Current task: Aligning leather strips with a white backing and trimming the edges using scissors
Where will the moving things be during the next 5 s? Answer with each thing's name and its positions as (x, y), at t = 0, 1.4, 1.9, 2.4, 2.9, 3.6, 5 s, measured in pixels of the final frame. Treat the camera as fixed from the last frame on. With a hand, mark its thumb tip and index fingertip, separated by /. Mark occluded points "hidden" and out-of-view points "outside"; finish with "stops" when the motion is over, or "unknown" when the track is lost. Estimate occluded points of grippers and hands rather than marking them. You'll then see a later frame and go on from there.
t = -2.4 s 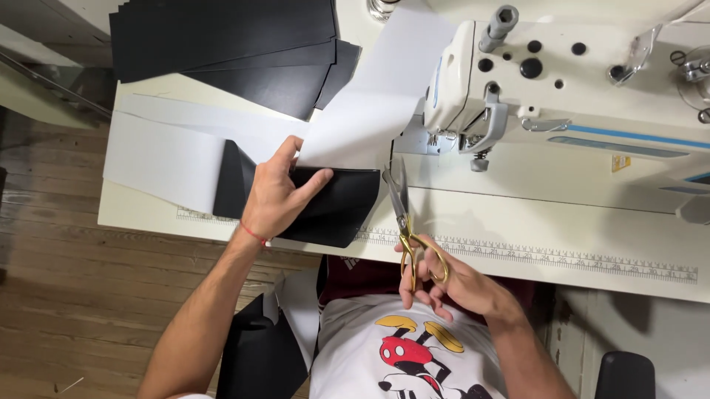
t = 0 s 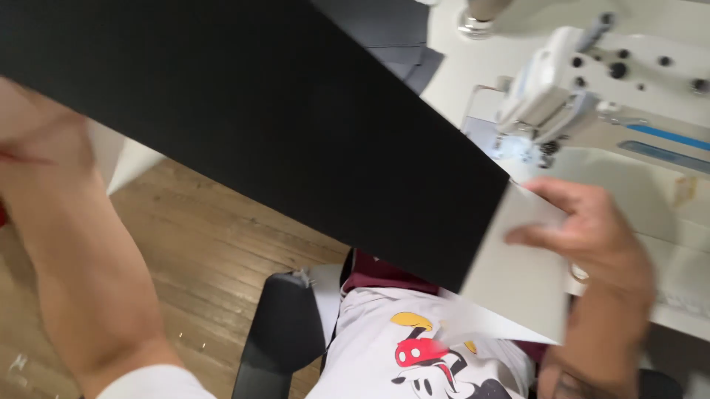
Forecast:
black leather strip with white ends: (277, 127) (394, 156) (391, 158) (392, 156) (393, 157) (397, 157) (396, 149)
left hand: outside (481, 212)/(498, 178) (471, 207)/(492, 179) (487, 180)/(500, 146) (483, 174)/(486, 167) (497, 151)/(489, 152) (494, 200)/(503, 162)
right hand: (508, 240)/(515, 194) (495, 207)/(498, 188) (500, 210)/(499, 177) (491, 202)/(495, 181) (489, 203)/(495, 180) (491, 203)/(496, 180) (479, 199)/(494, 177)

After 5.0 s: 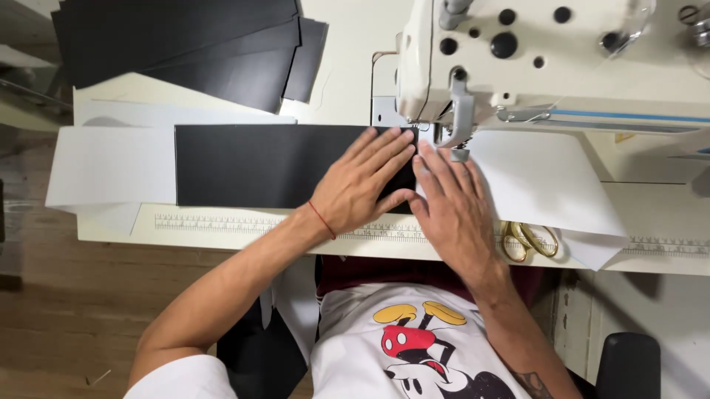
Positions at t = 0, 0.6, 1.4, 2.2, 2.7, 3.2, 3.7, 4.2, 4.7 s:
black leather strip with white ends: (294, 166) (291, 155) (289, 155) (284, 155) (285, 156) (287, 155) (287, 153) (290, 145) (289, 135)
left hand: (418, 194)/(418, 147) (412, 190)/(417, 132) (411, 190)/(416, 131) (407, 192)/(411, 132) (405, 189)/(410, 131) (406, 190)/(411, 131) (404, 188)/(410, 126) (404, 178)/(408, 117) (404, 166)/(405, 110)
right hand: (404, 194)/(415, 162) (403, 183)/(413, 147) (410, 174)/(418, 141) unknown

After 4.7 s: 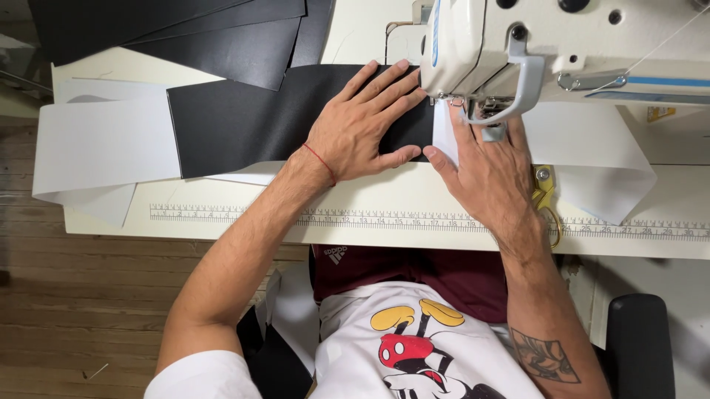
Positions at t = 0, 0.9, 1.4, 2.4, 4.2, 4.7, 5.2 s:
black leather strip with white ends: (297, 115) (300, 102) (294, 96) (299, 74) (297, 60) (295, 57) (295, 53)
left hand: (423, 150)/(423, 89) (425, 131)/(427, 79) (423, 123)/(430, 69) (430, 102)/(430, 59) (423, 88)/(435, 35) stops
right hand: (428, 147)/(452, 96) (428, 133)/(467, 82) (430, 165)/(432, 127) (432, 161)/(436, 115) unknown

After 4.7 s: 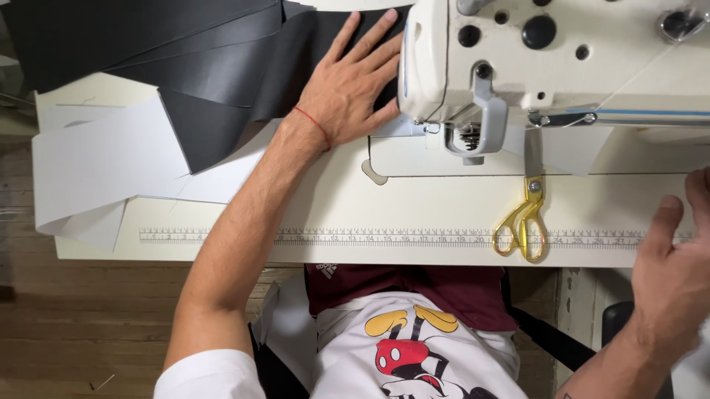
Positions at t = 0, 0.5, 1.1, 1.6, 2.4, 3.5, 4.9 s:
gold-handled scissors: (534, 191) (534, 191) (552, 206) (537, 225) (348, 230) (277, 310) (450, 151)
black leather strip with white ends: (280, 75) (281, 69) (279, 86) (303, 189) (287, 223) (244, 242) (238, 247)
left hand: (410, 95)/(420, 46) (411, 97)/(418, 48) (410, 40)/(391, 34) (334, 115)/(309, 110) (239, 215)/(244, 214) (166, 232)/(170, 247) (102, 274)/(94, 258)
right hand: (676, 200)/(697, 179) (662, 213)/(693, 186) (566, 244)/(577, 220) (560, 266)/(578, 231) (374, 246)/(355, 252) (331, 315)/(334, 339) (479, 186)/(475, 183)

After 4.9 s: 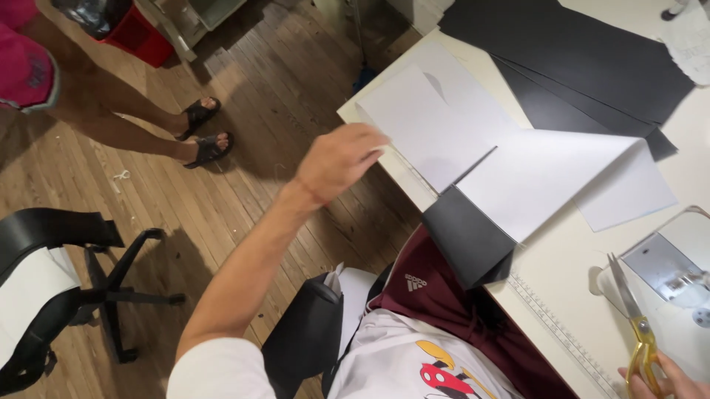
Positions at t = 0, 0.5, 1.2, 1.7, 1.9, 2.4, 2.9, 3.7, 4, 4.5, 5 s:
gold-handled scissors: (640, 328) (661, 366) stops
black leather strip with white ends: (466, 227) (477, 237) (447, 176) (224, 293) (258, 328) (295, 322) (317, 320) hidden hidden hidden hidden
white backing strip: (472, 100) (472, 100) (472, 100) (472, 100) (472, 100) (472, 100) (472, 100) (475, 164) (478, 198) (477, 205) (490, 208)
black leather strip: (577, 61) (577, 61) (577, 61) (577, 61) (577, 61) (577, 61) (577, 61) (577, 61) (577, 61) (553, 52) (589, 55)
left hand: (381, 157)/(389, 145) (467, 214)/(437, 200) (390, 192)/(405, 133) (185, 282)/(173, 241) (190, 299)/(175, 264) (284, 302)/(267, 280) (291, 232)/(280, 202) (513, 231)/(515, 224) (613, 134)/(607, 131) (642, 116)/(618, 118) (604, 80)/(606, 75)
right hand: (633, 375)/(629, 368) outside/(683, 391) (477, 199)/(502, 182) outside/(357, 313) (377, 389)/(341, 324) (315, 272)/(311, 269) (379, 303)/(370, 273) (541, 253)/(571, 219) (538, 283)/(528, 266) (515, 294)/(510, 280) (521, 297)/(524, 287)

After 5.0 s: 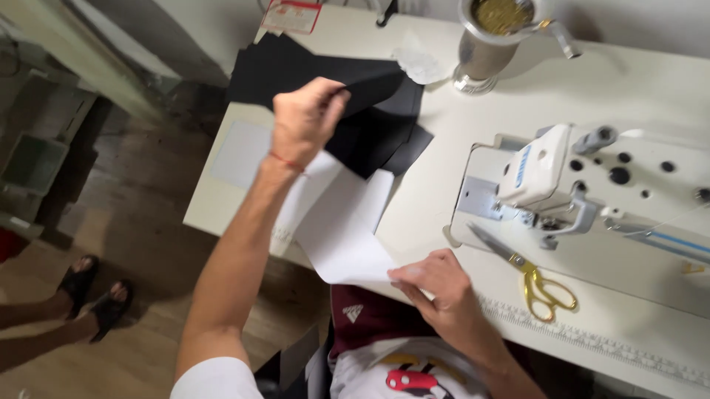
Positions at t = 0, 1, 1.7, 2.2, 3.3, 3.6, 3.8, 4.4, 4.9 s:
white backing strip: (338, 227) (330, 299) (353, 264) (351, 266) (355, 254) (356, 252) (370, 236) (381, 226) (381, 231)
black leather strip: (327, 80) (268, 253) (314, 237) (313, 247) (312, 227) (312, 223) (333, 198) (379, 260) (378, 263)
left hand: (346, 94)/(344, 90) (267, 325)/(246, 258) (268, 287)/(276, 245) (271, 280)/(284, 261) (273, 263)/(280, 248) (277, 265)/(285, 257) (299, 264)/(312, 262) (428, 212)/(423, 199) (444, 231)/(446, 217)
right hand: (393, 286)/(389, 278) (286, 269)/(330, 259) (380, 251)/(421, 237) (369, 257)/(444, 237) (377, 230)/(390, 210) (381, 223)/(395, 210) (416, 218)/(429, 202) (459, 263)/(469, 266) (504, 276)/(529, 255)

